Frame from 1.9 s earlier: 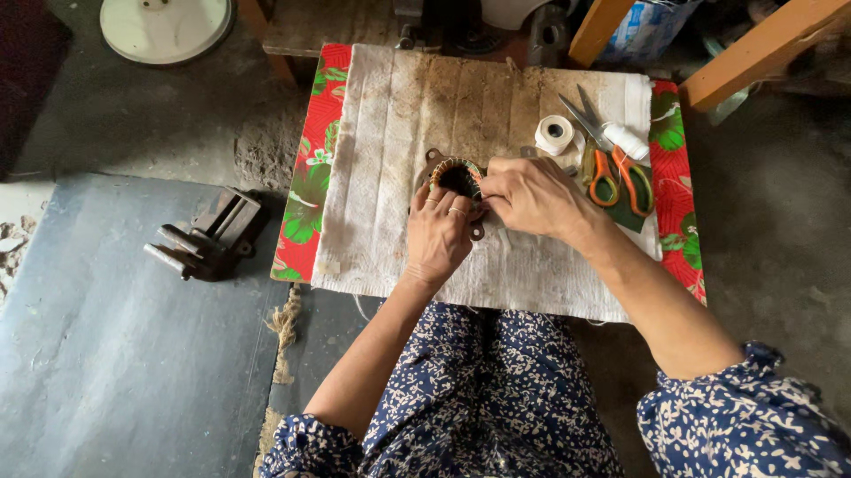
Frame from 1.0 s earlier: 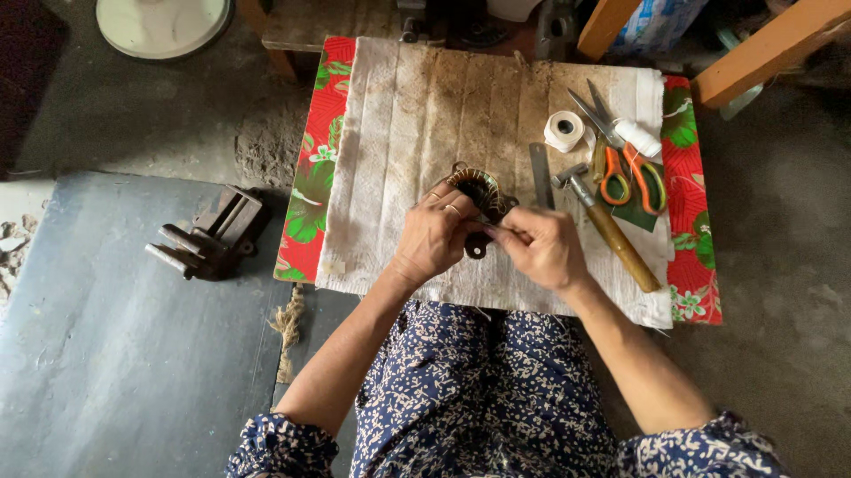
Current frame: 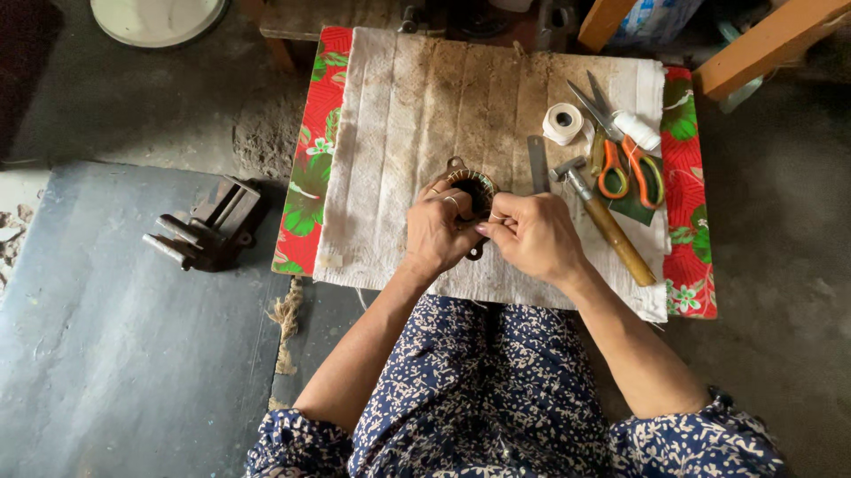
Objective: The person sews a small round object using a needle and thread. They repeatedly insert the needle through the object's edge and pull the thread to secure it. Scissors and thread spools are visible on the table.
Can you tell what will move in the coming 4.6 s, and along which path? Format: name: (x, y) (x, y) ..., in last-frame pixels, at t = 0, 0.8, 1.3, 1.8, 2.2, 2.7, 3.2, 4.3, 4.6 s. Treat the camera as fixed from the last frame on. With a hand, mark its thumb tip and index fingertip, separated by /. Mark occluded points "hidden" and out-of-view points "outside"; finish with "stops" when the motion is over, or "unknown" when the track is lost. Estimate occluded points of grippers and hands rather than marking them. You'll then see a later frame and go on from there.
round metal stator with copper windings: (465, 198) (466, 199) (468, 199) (470, 199) (470, 200) (469, 197) (467, 196) (452, 187) (454, 187)
needle with white thread: (484, 223) (493, 198) (496, 223) (487, 239) (491, 229) (490, 212) (490, 202) (536, 219) (536, 219)
left hand: (484, 226)/(465, 219) (483, 235)/(477, 222) (485, 227)/(472, 225) (476, 233)/(475, 225) (487, 232)/(474, 226) (486, 233)/(477, 226) (491, 220)/(473, 217) (450, 184)/(441, 185) (452, 186)/(437, 190)
right hand: (479, 226)/(500, 227) (482, 213)/(502, 213) (502, 230)/(503, 230) (503, 255)/(507, 258) (505, 231)/(528, 239) (501, 211)/(528, 219) (490, 204)/(516, 213) (587, 192)/(577, 175) (581, 202)/(563, 195)

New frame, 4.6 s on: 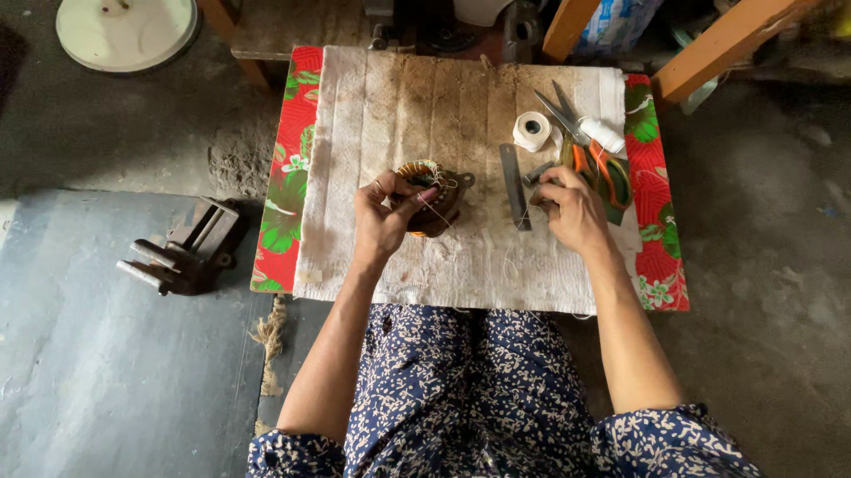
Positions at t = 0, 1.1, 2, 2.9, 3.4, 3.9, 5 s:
needle with white thread: (513, 223) (542, 213) (528, 228) (546, 220) (488, 211) (639, 197) (476, 236)
left hand: (427, 195)/(414, 200) (434, 195)/(419, 200) (435, 197)/(420, 200) (435, 201)/(425, 203) (439, 199)/(427, 202) (436, 197)/(423, 201) (443, 200)/(432, 203)
right hand: (555, 204)/(537, 199) (620, 172)/(623, 163) (549, 215)/(552, 217) (550, 233)/(559, 232) (532, 206)/(530, 207) (805, 209)/(799, 232) (492, 243)/(498, 247)

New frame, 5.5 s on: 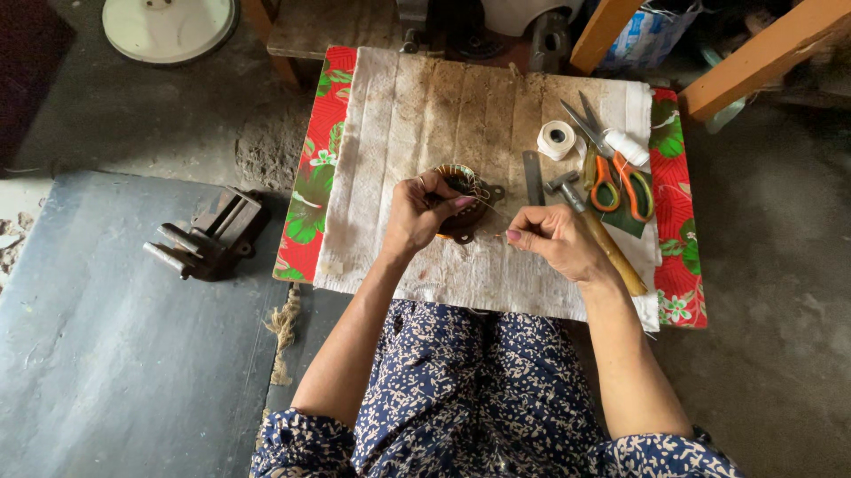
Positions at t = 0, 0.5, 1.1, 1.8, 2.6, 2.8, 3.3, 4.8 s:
needle with white thread: (495, 232) (494, 229) (494, 235) (493, 233) (489, 220) (484, 237) hidden (515, 206)
left hand: (466, 201)/(454, 204) (467, 202)/(455, 205) (467, 203)/(455, 206) (467, 203)/(452, 207) (478, 219)/(461, 216) (484, 232)/(472, 228) (481, 240)/(476, 237) (485, 236)/(475, 230)
right hand: (509, 240)/(513, 244) (510, 237)/(516, 241) (508, 241)/(516, 246) (506, 238)/(516, 244) (493, 234)/(498, 236) (488, 238)/(489, 231) (490, 212)/(473, 205) (539, 195)/(545, 192)

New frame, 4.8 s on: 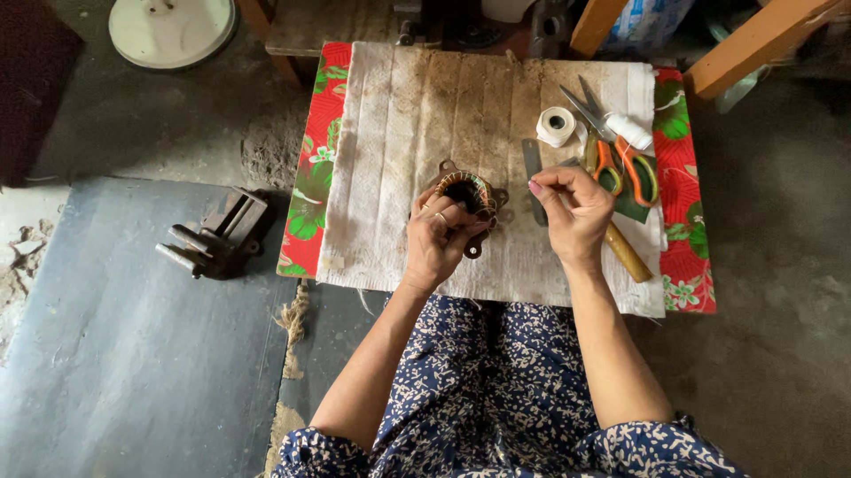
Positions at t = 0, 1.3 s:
right hand: (536, 183)/(542, 180) (516, 200)/(519, 198)

